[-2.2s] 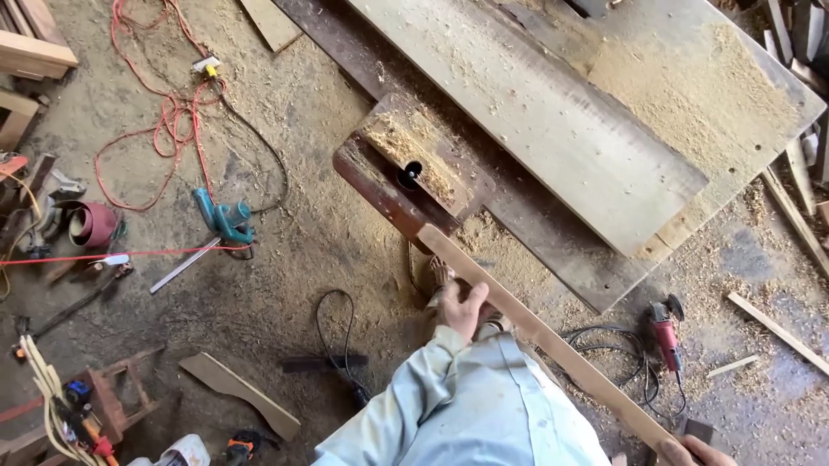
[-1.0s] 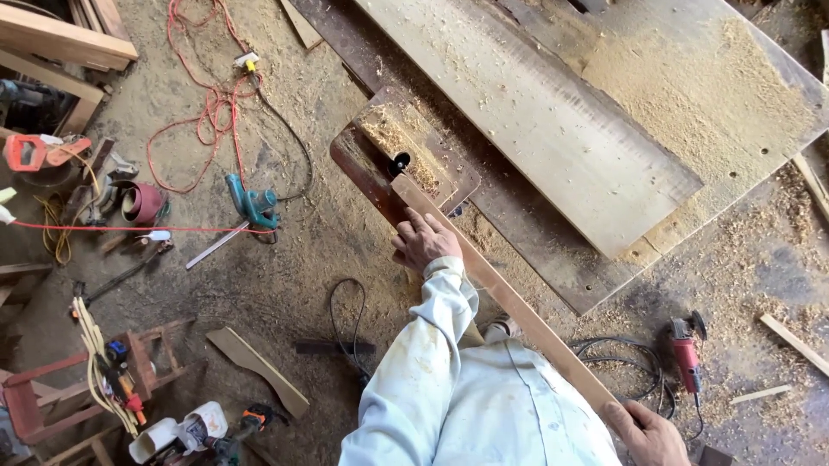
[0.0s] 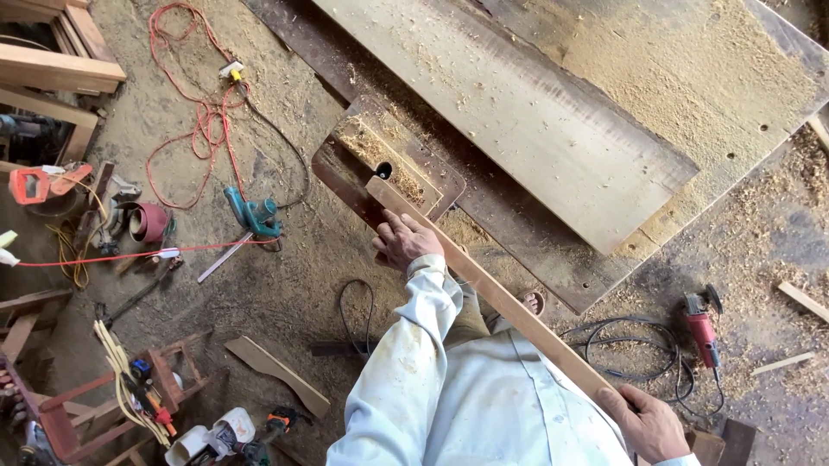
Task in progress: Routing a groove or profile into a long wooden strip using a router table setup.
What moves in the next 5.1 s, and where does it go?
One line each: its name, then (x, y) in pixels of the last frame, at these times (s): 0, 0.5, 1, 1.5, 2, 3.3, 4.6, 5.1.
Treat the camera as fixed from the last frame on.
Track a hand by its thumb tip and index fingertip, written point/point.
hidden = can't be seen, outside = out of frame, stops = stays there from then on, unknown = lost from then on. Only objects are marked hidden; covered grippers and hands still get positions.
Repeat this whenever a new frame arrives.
long wooden strip: (531, 326) (530, 324) (525, 319) (520, 315) (510, 306) (490, 285) (483, 283) (474, 273)
left hand: (402, 214)/(384, 212) (395, 208)/(377, 205) (387, 202)/(371, 199) (381, 196)/(366, 193) (371, 189)/(357, 186) (350, 172)/(336, 168) (346, 169)/(333, 165) (336, 158)/(324, 155)
right hand: (604, 390)/(605, 404) (596, 382)/(605, 404) (588, 376)/(592, 390) (581, 369)/(581, 375) (569, 360)/(576, 377) (546, 337)/(558, 362) (541, 333)/(551, 353) (529, 322)/(540, 342)

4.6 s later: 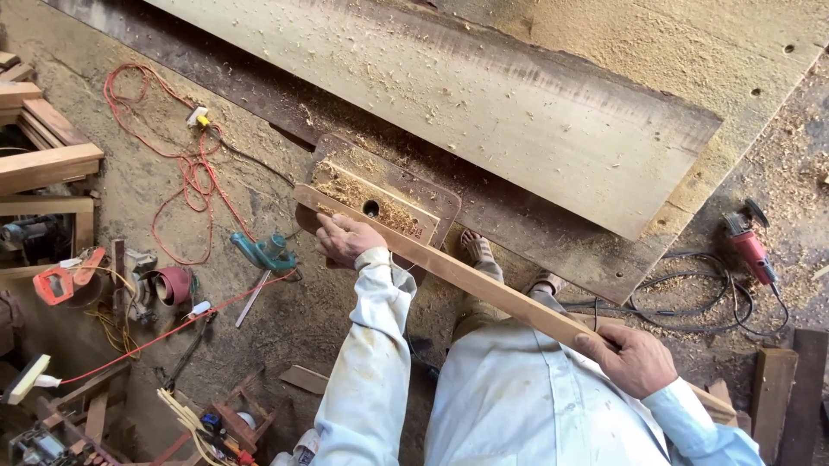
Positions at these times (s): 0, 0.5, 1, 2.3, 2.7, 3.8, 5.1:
long wooden strip: (505, 299) (493, 291) (478, 282) (434, 261) (418, 253) (380, 234) (354, 228)
left hand: (331, 217)/(317, 214) (317, 209)/(304, 207) (307, 203)/(296, 202) (275, 188)/(261, 182) (264, 180)/(252, 176) (231, 165)/(224, 163) (333, 215)/(313, 213)
right hand: (580, 338)/(596, 353) (564, 328)/(581, 344) (551, 320)/(565, 327) (506, 299)/(526, 312) (490, 291)/(510, 302) (445, 264)/(468, 278) (459, 329)/(437, 320)

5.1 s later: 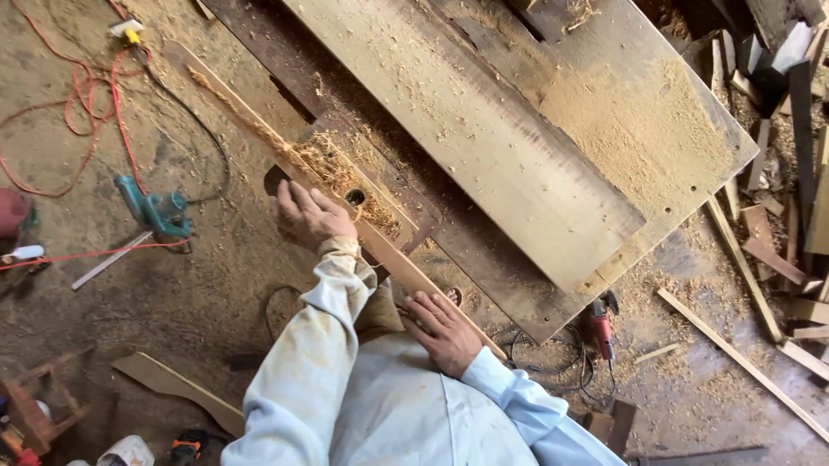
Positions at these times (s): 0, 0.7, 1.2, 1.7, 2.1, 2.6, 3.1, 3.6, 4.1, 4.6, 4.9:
long wooden strip: (337, 210) (308, 171) (292, 153) (284, 147) (287, 155) (294, 162) (294, 155) (289, 153) (300, 212) (320, 265) (334, 280)
left hand: (311, 191)/(290, 181) (287, 165)/(268, 154) (273, 151)/(254, 139) (263, 143)/(243, 133) (279, 159)/(260, 150) (305, 184)/(284, 174) (305, 181)/(283, 171) (305, 182)/(283, 172) (281, 235)/(261, 220) (370, 305)/(356, 281) (369, 293)/(370, 294)
right hand: (419, 334)/(396, 322) (394, 301)/(380, 292) (381, 292)/(366, 277) (373, 283)/(357, 269) (377, 285)/(361, 272) (399, 311)/(391, 298) (397, 308)/(388, 294) (411, 305)/(395, 287) (453, 333)/(439, 316) (475, 357)/(469, 341) (474, 361)/(468, 351)

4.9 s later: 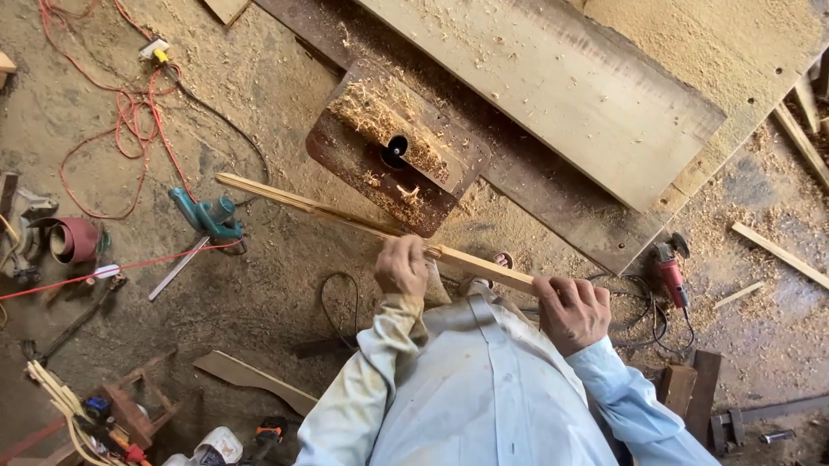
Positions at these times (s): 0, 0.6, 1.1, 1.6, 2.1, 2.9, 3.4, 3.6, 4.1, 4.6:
long wooden strip: (389, 233) (398, 275) (374, 266) (396, 277) (405, 286) (381, 309) (382, 315) (390, 318) (408, 306) (369, 303)
left hand: (425, 244)/(426, 246) (431, 289)/(424, 278) (364, 279)/(376, 276) (334, 260)/(339, 251) (321, 264)/(333, 276) (275, 294)/(293, 294) (285, 323)/(293, 308) (298, 326)/(296, 297) (304, 310)/(325, 327) (366, 417)/(369, 409)
right hand: (547, 295)/(538, 286) (562, 310)/(548, 301) (556, 327)/(548, 310) (584, 331)/(587, 317) (584, 334)/(586, 322) (584, 330)/(587, 319) (592, 329)/(602, 316) (596, 324)/(610, 318) (617, 315)/(604, 305) (573, 333)/(561, 317)

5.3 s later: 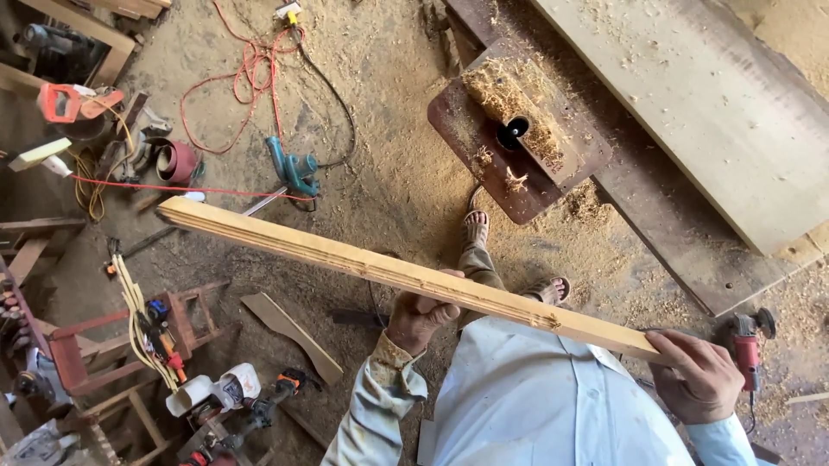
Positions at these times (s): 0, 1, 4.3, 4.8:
long wooden strip: (421, 280) (414, 285) (650, 312) (621, 285)
left hand: (456, 307)/(457, 277) (458, 314)/(458, 273) (566, 215)/(532, 189) (538, 179)/(502, 162)
right hand: (657, 357)/(652, 336) (674, 343)/(673, 330) unknown

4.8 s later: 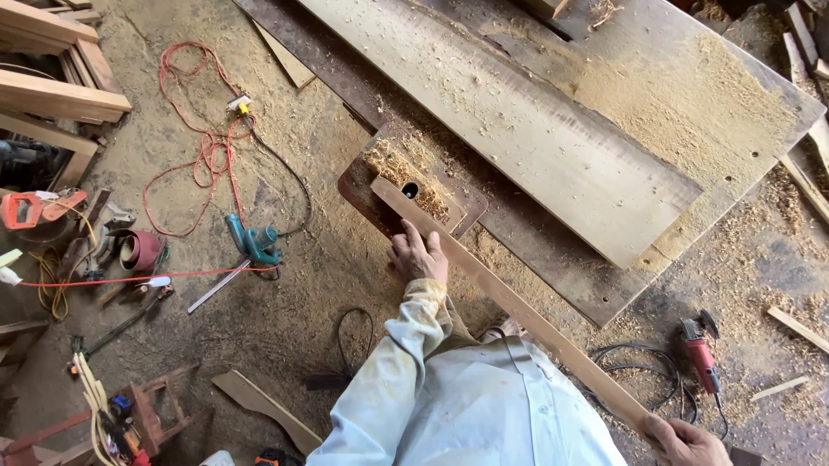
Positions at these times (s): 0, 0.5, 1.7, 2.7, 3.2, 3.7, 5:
long wooden strip: (521, 313) (472, 268) (370, 178) (370, 165) (367, 167) (363, 165) (355, 157)
left hand: (434, 231)/(405, 221) (383, 189)/(359, 180) (328, 141)/(304, 134) (364, 164)/(338, 158) (361, 161)/(336, 153) (356, 158)/(330, 149) (345, 150)/(322, 141)
right hand: (650, 416)/(648, 434) (575, 389)/(596, 367) (465, 278)/(481, 262) (438, 268)/(433, 263) (432, 270)/(427, 264) (430, 265)/(424, 261) (419, 252)/(414, 248)

